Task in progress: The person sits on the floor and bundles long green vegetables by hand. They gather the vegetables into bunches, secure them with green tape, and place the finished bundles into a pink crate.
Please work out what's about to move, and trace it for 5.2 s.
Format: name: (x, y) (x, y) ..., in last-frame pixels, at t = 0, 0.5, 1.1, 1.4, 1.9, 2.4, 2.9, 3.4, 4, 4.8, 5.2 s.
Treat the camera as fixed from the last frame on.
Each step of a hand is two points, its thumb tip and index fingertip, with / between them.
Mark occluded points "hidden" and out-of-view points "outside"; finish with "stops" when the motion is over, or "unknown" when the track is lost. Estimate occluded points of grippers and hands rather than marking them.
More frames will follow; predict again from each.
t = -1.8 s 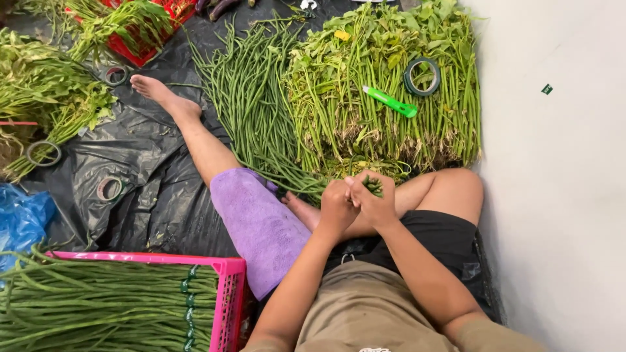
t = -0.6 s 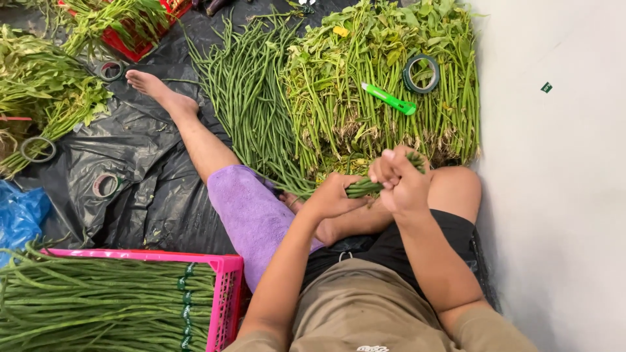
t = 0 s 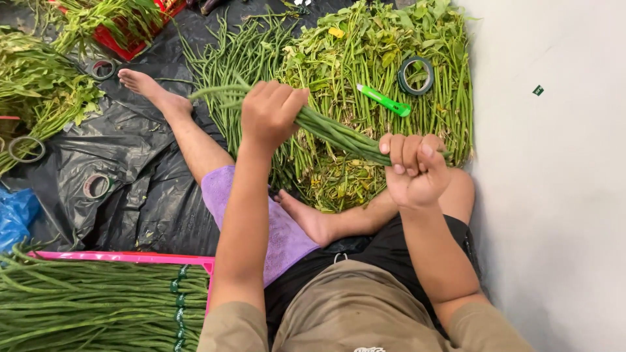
bunch of long green beans: (328, 127) (301, 176) (297, 182) (298, 179) (282, 173) (295, 180) (294, 185) (306, 188) (308, 191) (310, 193) (300, 191)
roll of green printed tape: (416, 76) (416, 76) (416, 76) (416, 76) (428, 60) (341, 153) (325, 162) (340, 173) (346, 182) (350, 191) (358, 198)
left hand: (316, 97)/(298, 102) (348, 185)/(347, 152) (357, 188)/(347, 201) (359, 201)/(355, 201) (312, 176)/(309, 185) (354, 184)/(345, 178) (353, 192)/(344, 196) (355, 209)/(351, 197) (359, 217)/(351, 212) (354, 228)/(348, 220) (352, 212)/(341, 193)
right hand: (422, 146)/(428, 172) (332, 162)/(335, 177) (383, 112)/(381, 116) (397, 97)/(400, 88) (424, 72)/(433, 63) (350, 181)/(361, 149) (341, 196)/(335, 179) (362, 205)/(366, 159) (345, 211)/(348, 157) (360, 195)/(360, 159) (360, 191)/(378, 195)

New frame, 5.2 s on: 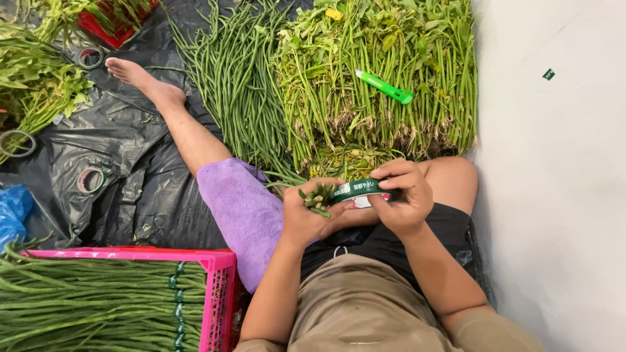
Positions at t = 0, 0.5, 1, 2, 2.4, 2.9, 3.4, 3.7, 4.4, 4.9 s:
roll of green printed tape: (360, 193) (354, 187) (345, 183) (334, 176) (336, 174) (345, 182) (347, 169) (341, 183) (350, 197) (342, 168)
left hand: (352, 205)/(341, 185) (341, 194)/(329, 179) (331, 178)/(318, 173) (329, 171)/(329, 191) (334, 169)/(331, 192) (335, 183)/(326, 167) (337, 186)/(326, 177) (334, 189)/(320, 174) (340, 197)/(332, 179) (337, 185)/(323, 178)
right hand: (361, 183)/(380, 187) (364, 191)/(386, 186) (358, 195)/(373, 192) (342, 189)/(349, 175) (345, 183)/(357, 175) (356, 186)/(356, 173) (354, 173)/(353, 170) (352, 186)/(350, 172) (354, 200)/(361, 194) (351, 172)/(354, 158)

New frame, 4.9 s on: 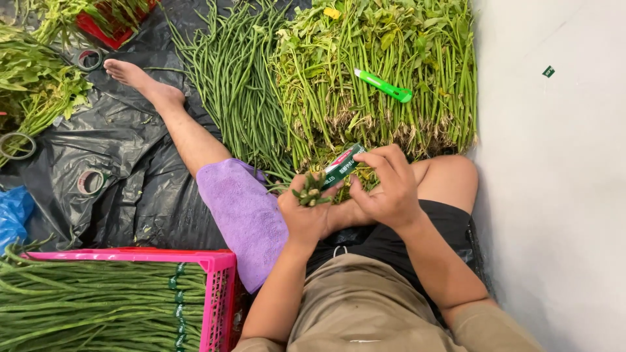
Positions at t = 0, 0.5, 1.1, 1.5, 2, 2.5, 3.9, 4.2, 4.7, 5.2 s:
roll of green printed tape: (342, 167) (342, 161) (352, 183) (352, 196) (354, 200) (355, 198) (354, 203) (350, 210) (353, 218) (351, 220)
left hand: (338, 184)/(323, 177) (349, 187)/(341, 186) (340, 179)/(322, 159) (335, 181)/(334, 173) (343, 185)/(336, 175) (348, 186)/(338, 176) (338, 189)/(335, 180) (347, 195)/(339, 188) (346, 202)/(341, 195) (343, 201)/(343, 196)
right hand: (352, 171)/(354, 157) (342, 176)/(361, 159) (354, 182)/(352, 174) (351, 195)/(346, 194) (351, 198)/(350, 201) (352, 196)/(354, 200) (348, 200)/(360, 209) (344, 217)/(353, 215) (343, 228)/(352, 222) (335, 237)/(348, 229)

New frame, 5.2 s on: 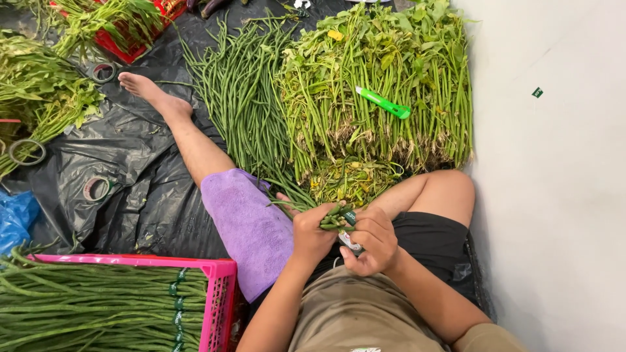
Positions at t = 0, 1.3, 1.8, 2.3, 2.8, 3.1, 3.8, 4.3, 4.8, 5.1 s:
roll of green printed tape: (353, 233) (344, 242) (348, 255) (350, 257) (346, 238) (347, 250) (348, 250) (346, 241) (348, 252) (349, 248)
left hand: (345, 214)/(346, 209) (342, 222)/(336, 216) (351, 234)/(341, 229) (352, 235)/(346, 226) (342, 220)/(337, 213) (350, 231)/(341, 224) (347, 230)/(344, 221) (343, 224)/(340, 212) (349, 233)/(341, 225) (349, 230)/(341, 224)
right hand: (338, 249)/(350, 241) (359, 228)/(346, 223) (358, 237)/(361, 235) (362, 236)/(367, 241) (362, 230)/(350, 219) (363, 237)/(359, 231) (360, 229)/(358, 234) (360, 226)/(347, 215) (363, 231)/(354, 222) (357, 230)/(359, 231)

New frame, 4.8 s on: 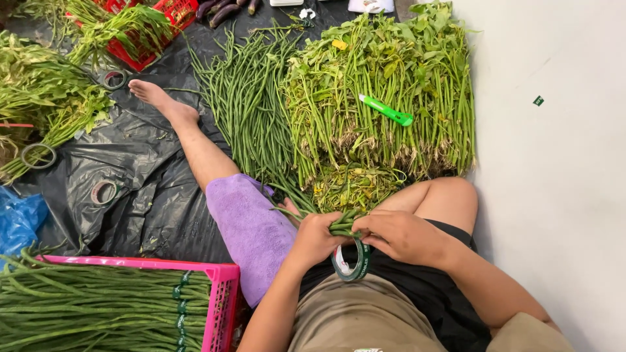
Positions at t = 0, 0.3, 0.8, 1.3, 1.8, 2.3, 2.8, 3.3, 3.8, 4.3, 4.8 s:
bunch of long green beans: (315, 212) (315, 211) (315, 211) (316, 212) (315, 212) (313, 206) (314, 200) (314, 198) (317, 195) (321, 179) (349, 185)
roll of green printed tape: (350, 259) (350, 255) (351, 253) (351, 255) (349, 254) (345, 242) (346, 233) (345, 230) (356, 224) (325, 256) (336, 221)
left hand: (351, 240)/(343, 232) (351, 237)/(343, 231) (350, 233)/(344, 225) (350, 235)/(342, 230) (348, 235)/(345, 226) (339, 223)/(337, 214) (341, 212)/(339, 202) (340, 210)/(338, 199) (350, 213)/(344, 204) (319, 153)/(324, 170) (327, 170)/(333, 188)
right hand: (364, 238)/(356, 228) (359, 236)/(360, 238) (359, 236)/(364, 240) (364, 234)/(358, 234) (360, 238)/(363, 244) (367, 228)/(348, 217) (356, 210)/(347, 207) (359, 210)/(354, 204) (364, 213)/(353, 215) (327, 231)/(315, 219) (330, 199)/(363, 174)

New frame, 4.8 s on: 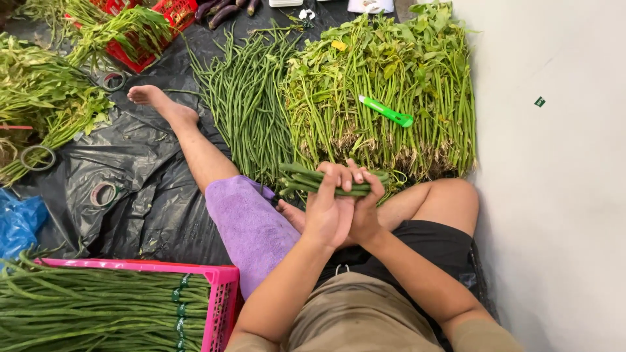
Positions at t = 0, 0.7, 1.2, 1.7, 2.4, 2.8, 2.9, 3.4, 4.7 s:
bunch of long green beans: (352, 183) (377, 175) (382, 165) (376, 163) (369, 162) (362, 159) (362, 163) (361, 166) (360, 169)
roll of green printed tape: (338, 218) (356, 163) (361, 168) (355, 182) (349, 197) (347, 210) (345, 212) (343, 213) (345, 206)
left hand: (329, 167)/(335, 185) (316, 178)/(296, 157) (346, 186)/(312, 153) (327, 175)/(327, 158) (324, 174)/(323, 167) (337, 188)/(337, 178) (340, 200)/(342, 181) (342, 196)/(335, 188) (342, 191)/(330, 185)
right hand: (333, 197)/(366, 172) (364, 166)/(365, 163) (367, 159)/(362, 153) (365, 165)/(352, 152) (358, 175)/(350, 150) (355, 186)/(353, 158) (355, 186)/(353, 161) (358, 190)/(353, 157) (368, 193)/(386, 170)

